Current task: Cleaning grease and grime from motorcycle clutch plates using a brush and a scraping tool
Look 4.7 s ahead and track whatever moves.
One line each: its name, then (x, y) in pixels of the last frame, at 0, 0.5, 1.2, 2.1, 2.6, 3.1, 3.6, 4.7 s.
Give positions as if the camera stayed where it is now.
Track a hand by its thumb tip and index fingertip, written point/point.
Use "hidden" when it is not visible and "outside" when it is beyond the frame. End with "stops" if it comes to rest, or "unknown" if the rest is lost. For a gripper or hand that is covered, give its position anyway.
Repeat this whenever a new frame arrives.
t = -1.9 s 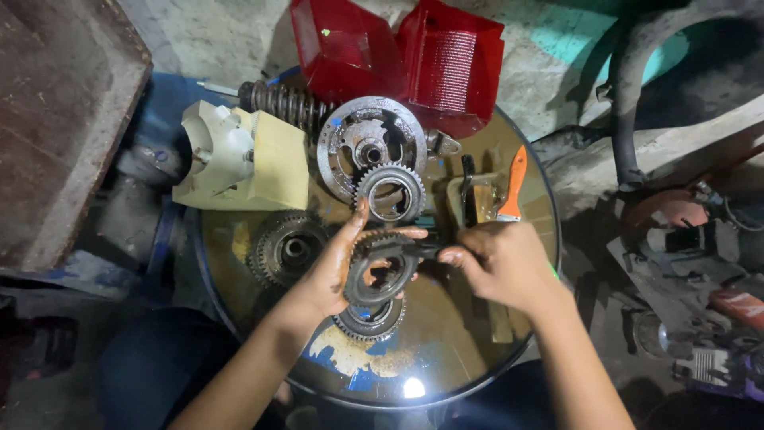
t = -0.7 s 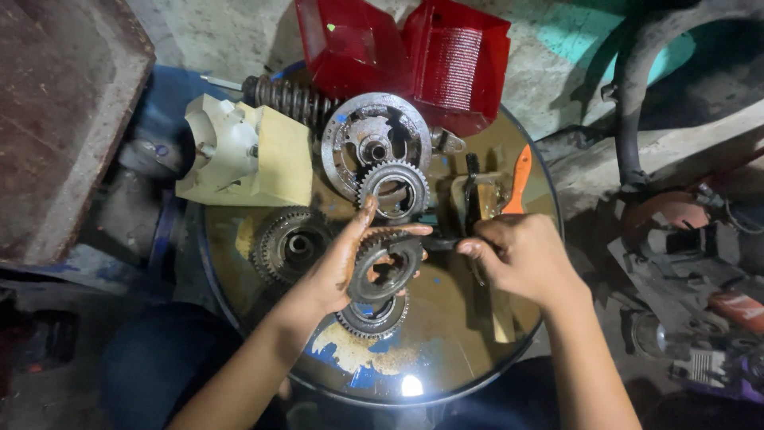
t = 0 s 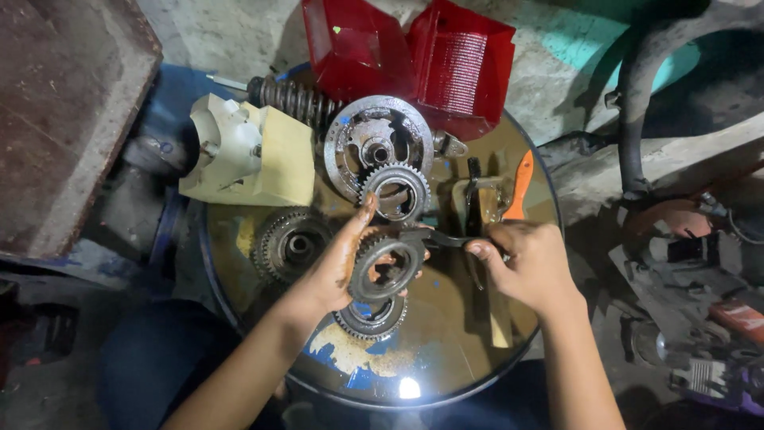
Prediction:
steel ring gear: (387, 266) (393, 258) (395, 259) (392, 249) (387, 248) (386, 245) stops
small black wire brush: (463, 242) (477, 241) (455, 247) (435, 255) (429, 253) (409, 259) (432, 236) (434, 245)
left hand: (372, 199)/(419, 231) (372, 184)/(428, 225) (375, 188)/(434, 219) (358, 186)/(423, 201) (354, 192)/(413, 196) (349, 195)/(408, 194) (346, 182)/(402, 189) (345, 192)/(410, 195)
right hand: (470, 243)/(496, 257) (485, 244)/(506, 259) (462, 251)/(489, 264) (444, 259)/(465, 290) (433, 259)/(451, 293) (419, 268)/(433, 294) (441, 241)/(452, 269) (442, 254)/(455, 283)

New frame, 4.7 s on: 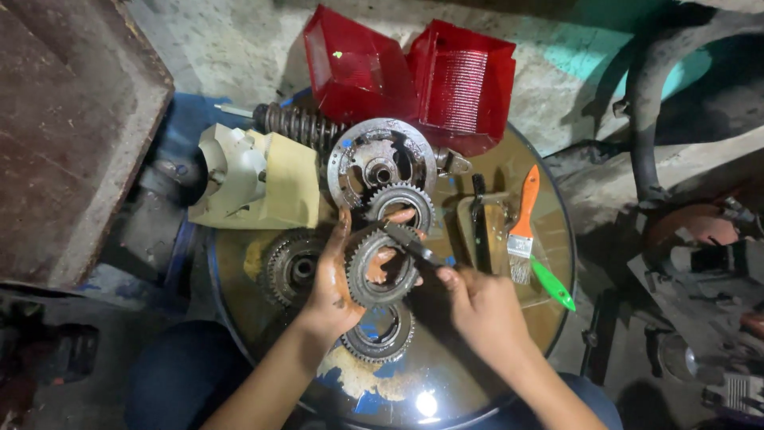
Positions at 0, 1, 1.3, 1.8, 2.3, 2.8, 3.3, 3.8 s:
small black wire brush: (437, 264) (410, 285) (411, 282) (410, 272) (393, 293) (368, 313) (394, 301) (410, 294)
right hand: (445, 273)/(460, 303) (422, 291)/(429, 315) (428, 285)/(445, 316) (441, 275)/(453, 300) (422, 292)/(448, 327) (405, 306)/(427, 329) (427, 298)/(435, 316) (440, 285)/(457, 318)

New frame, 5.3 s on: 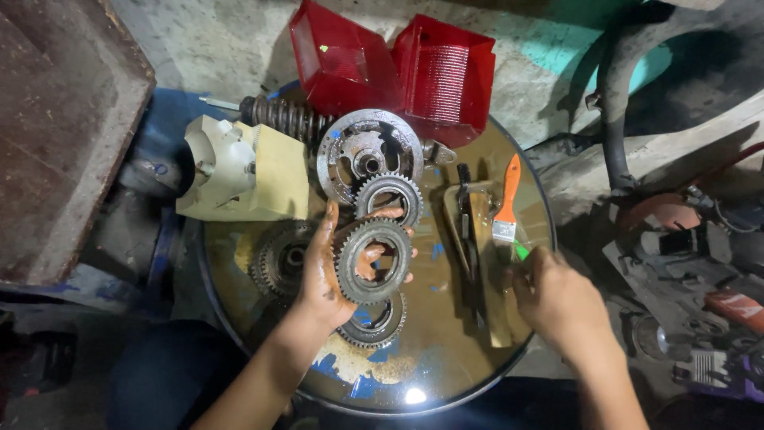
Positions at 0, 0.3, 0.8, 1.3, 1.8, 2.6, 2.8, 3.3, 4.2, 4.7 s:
steel ring gear: (374, 260) (370, 258) (373, 258) (368, 257) (364, 253) (363, 249) (362, 250) (357, 250) stops
small black wire brush: (474, 272) (474, 272) (474, 272) (474, 272) (474, 272) (426, 257) (425, 256) (423, 255) (456, 240) (456, 240)
wooden-handled wire brush: (491, 270) (491, 270) (490, 267) (505, 254) (514, 246) (462, 248) (462, 248) (462, 248) (462, 248) (473, 261)
left hand: (331, 207)/(399, 214) (326, 208)/(395, 212) (328, 206)/(397, 213) (322, 204)/(394, 211) (317, 202)/(386, 205) (318, 197)/(387, 199) (316, 195)/(386, 199) stops
right hand: (512, 277)/(531, 273) (530, 284)/(536, 281) (475, 315)/(516, 262) (507, 295)/(531, 266) (519, 290)/(531, 256) (446, 279)/(453, 269) (447, 272)/(453, 268) (440, 273)/(450, 265) (498, 238)/(515, 241) (473, 287)/(499, 264)

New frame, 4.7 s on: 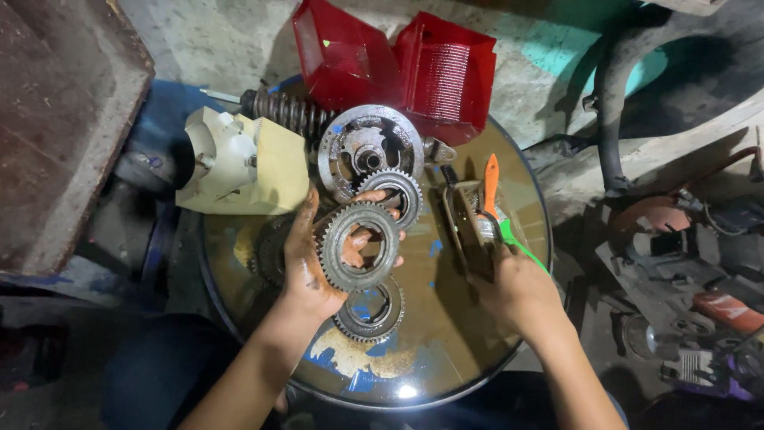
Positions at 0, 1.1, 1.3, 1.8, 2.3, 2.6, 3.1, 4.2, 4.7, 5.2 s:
steel ring gear: (358, 245) (368, 245) (366, 256) (388, 264) (375, 261) (378, 257) (380, 255) stops
wooden-handled wire brush: (480, 257) (409, 252) (391, 264) (421, 249) (427, 228) (428, 231) (416, 242) (411, 259) (423, 249) (434, 229)
left hand: (315, 189)/(383, 195) (324, 206)/(353, 202) (324, 216)/(389, 202) (356, 201)/(406, 220) (346, 196)/(394, 217) (334, 190)/(391, 207) (328, 201)/(400, 204) (344, 213)/(394, 202) (346, 208)/(393, 207) (340, 206)/(393, 201)
right hand: (471, 285)/(497, 263) (461, 282)/(452, 272) (455, 287)/(444, 279) (447, 233)/(450, 242) (460, 220)/(462, 228) (457, 224)/(461, 233) (439, 236)/(442, 241) (432, 258)/(437, 270) (430, 254)/(441, 269) (436, 307)/(432, 259)

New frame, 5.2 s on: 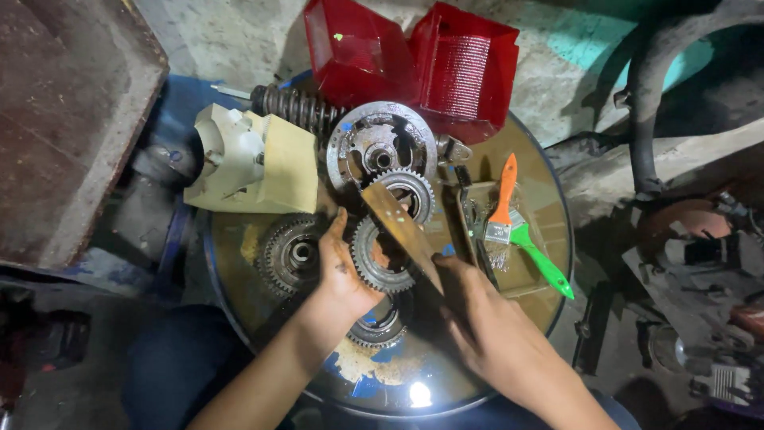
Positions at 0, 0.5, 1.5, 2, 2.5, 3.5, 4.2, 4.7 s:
steel ring gear: (387, 252) (395, 251) (402, 246) (393, 253) (389, 253) stops
wooden-handled wire brush: (421, 254) (424, 251) (430, 245) (412, 257) (410, 261) (398, 264) (405, 259) (412, 249)
left hand: (347, 207)/(402, 202) (356, 203)/(416, 210) (356, 195)/(425, 205) (346, 198)/(409, 211) (346, 206)/(407, 210) stops
right hand: (443, 316)/(440, 265) (438, 315)/(437, 255) (443, 306)/(443, 244) (428, 318)/(422, 257) (427, 327)/(421, 263) (414, 322)/(405, 267) (416, 319)/(414, 262) (424, 308)/(424, 252)

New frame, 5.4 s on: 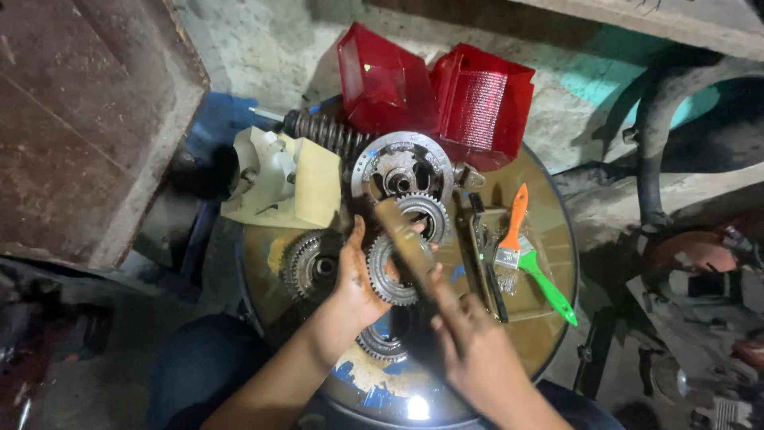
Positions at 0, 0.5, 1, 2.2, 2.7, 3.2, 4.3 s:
steel ring gear: (399, 266) (399, 268) (396, 263) (388, 255) (386, 248) (385, 248) (386, 260)
wooden-handled wire brush: (424, 270) (420, 281) (418, 287) (435, 282) (424, 285) (447, 271) (525, 269)
left hand: (361, 215)/(420, 226) (363, 222)/(420, 230) (358, 216)/(416, 226) (345, 213)/(373, 231) (340, 226)/(384, 204) (344, 222)/(381, 214) (346, 225)/(397, 214)
right hand: (435, 326)/(435, 271) (434, 342)/(430, 288) (433, 346)/(426, 294) (445, 345)/(443, 290) (439, 345)/(437, 295) (462, 332)/(462, 283) (528, 311)/(550, 278)

